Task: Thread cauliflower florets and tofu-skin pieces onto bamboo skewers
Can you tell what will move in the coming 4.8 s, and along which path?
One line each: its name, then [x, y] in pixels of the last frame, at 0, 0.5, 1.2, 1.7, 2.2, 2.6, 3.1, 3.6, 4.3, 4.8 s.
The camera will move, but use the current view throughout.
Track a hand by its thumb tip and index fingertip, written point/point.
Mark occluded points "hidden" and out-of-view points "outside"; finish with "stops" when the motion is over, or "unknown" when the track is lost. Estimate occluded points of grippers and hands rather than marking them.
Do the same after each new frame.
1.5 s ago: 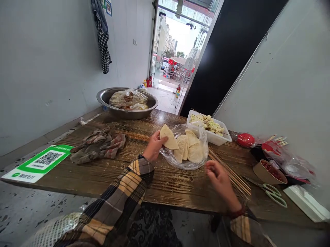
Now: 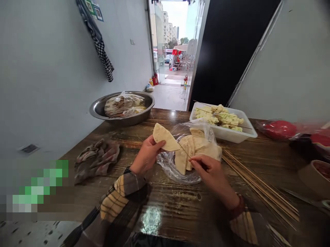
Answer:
triangular tofu-skin piece: [166, 138] [165, 137] [165, 138] [170, 140] [171, 144] [173, 147] [173, 148] [171, 146] [175, 148] [174, 149]
bamboo skewer: [189, 156] [184, 161] [185, 160] [186, 159] [185, 161] [186, 163] stops
left hand: [168, 141]/[166, 135] [167, 141]/[166, 136] [168, 142]/[166, 136] [174, 146]/[172, 141] [172, 145]/[174, 142] [174, 147]/[176, 144] [174, 146]/[174, 144] [168, 142]/[168, 142] [172, 145]/[169, 145] [168, 141]/[170, 144]
right hand: [193, 162]/[189, 162] [189, 167]/[182, 161] [189, 166]/[182, 160] [189, 164]/[183, 159] [189, 166]/[184, 163] [188, 166]/[184, 165] [186, 167]/[182, 167] [186, 168]/[181, 164] [187, 165]/[182, 163] [186, 167]/[181, 165]

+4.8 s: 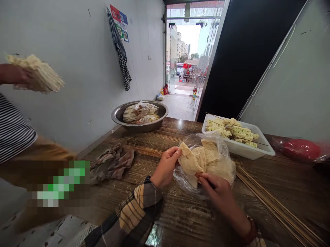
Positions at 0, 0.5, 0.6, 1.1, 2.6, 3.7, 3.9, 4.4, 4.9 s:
triangular tofu-skin piece: [189, 159] [187, 161] [187, 161] [191, 160] [180, 155] [174, 154] [176, 155] [180, 153] [188, 147]
left hand: [184, 150]/[185, 154] [183, 152]/[183, 153] [183, 152]/[183, 154] [184, 151]/[187, 154] [176, 146]/[181, 146] [170, 145]/[176, 146] [173, 145]/[179, 147] [178, 146]/[181, 144] [177, 145]/[179, 145]

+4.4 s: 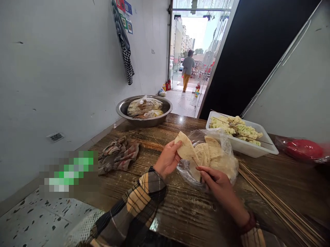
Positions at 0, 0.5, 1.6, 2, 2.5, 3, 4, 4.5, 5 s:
triangular tofu-skin piece: [185, 147] [195, 142] [176, 162] [178, 160] [176, 154] [175, 153] [193, 170] [177, 166] [183, 175]
bamboo skewer: [197, 166] [203, 164] [192, 194] [197, 201] [187, 196] [182, 193] [193, 204] [182, 193] [180, 193]
left hand: [183, 140]/[186, 139] [181, 139]/[183, 140] [172, 141]/[174, 138] [172, 141]/[174, 138] [183, 141]/[187, 145] [192, 150]/[189, 148] [185, 158]/[188, 148] [177, 142]/[178, 146] [178, 140]/[180, 140]
right hand: [201, 172]/[195, 169] [204, 170]/[200, 170] [188, 177]/[187, 177] [195, 185]/[191, 185] [186, 179]/[183, 181] [181, 177]/[180, 180] [192, 190]/[191, 186] [180, 179]/[178, 177] [244, 190]/[238, 184]

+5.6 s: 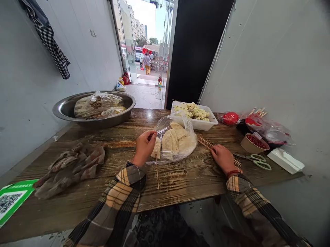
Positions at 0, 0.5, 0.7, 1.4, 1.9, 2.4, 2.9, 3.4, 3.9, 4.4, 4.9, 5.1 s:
triangular tofu-skin piece: hidden hidden hidden [158, 138] [155, 138] [156, 137] [162, 141] [161, 143] [165, 144] stops
bamboo skewer: hidden [215, 139] [210, 140] [173, 153] [170, 158] stops
left hand: [155, 135]/[157, 135] [167, 146]/[165, 145] [168, 148]/[164, 145] [160, 136]/[158, 135] [157, 135]/[156, 133] [159, 136]/[158, 134] [164, 139]/[162, 138] [161, 139]/[163, 140] [165, 141]/[167, 140] [163, 141]/[162, 140] stops
right hand: [212, 150]/[212, 152] [217, 142]/[216, 143] [212, 143]/[210, 144] [177, 161]/[174, 158] [175, 165]/[170, 162] [174, 164]/[170, 162] [175, 162]/[170, 159] stops

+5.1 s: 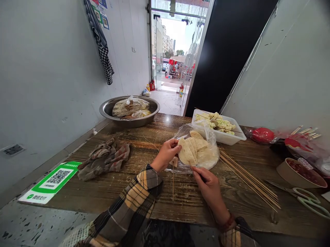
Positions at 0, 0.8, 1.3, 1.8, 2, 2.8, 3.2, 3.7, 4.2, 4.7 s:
right hand: [194, 173]/[189, 168] [194, 173]/[190, 169] [194, 173]/[190, 168] [194, 171]/[190, 168] [193, 170]/[189, 168] [192, 169]/[190, 171] [192, 170]/[189, 170] [192, 171]/[188, 171] [191, 170]/[187, 170] [190, 167]/[187, 169]

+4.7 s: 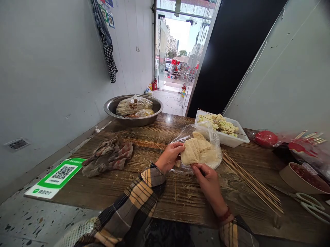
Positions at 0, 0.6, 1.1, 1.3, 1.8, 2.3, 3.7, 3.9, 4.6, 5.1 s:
right hand: [194, 167]/[190, 169] [195, 167]/[192, 169] [199, 175]/[194, 171] [199, 175]/[195, 171] [199, 175]/[195, 171] [201, 177]/[195, 174] [198, 170]/[193, 169] [198, 169]/[193, 169] [197, 167]/[193, 168] [198, 161]/[193, 164]

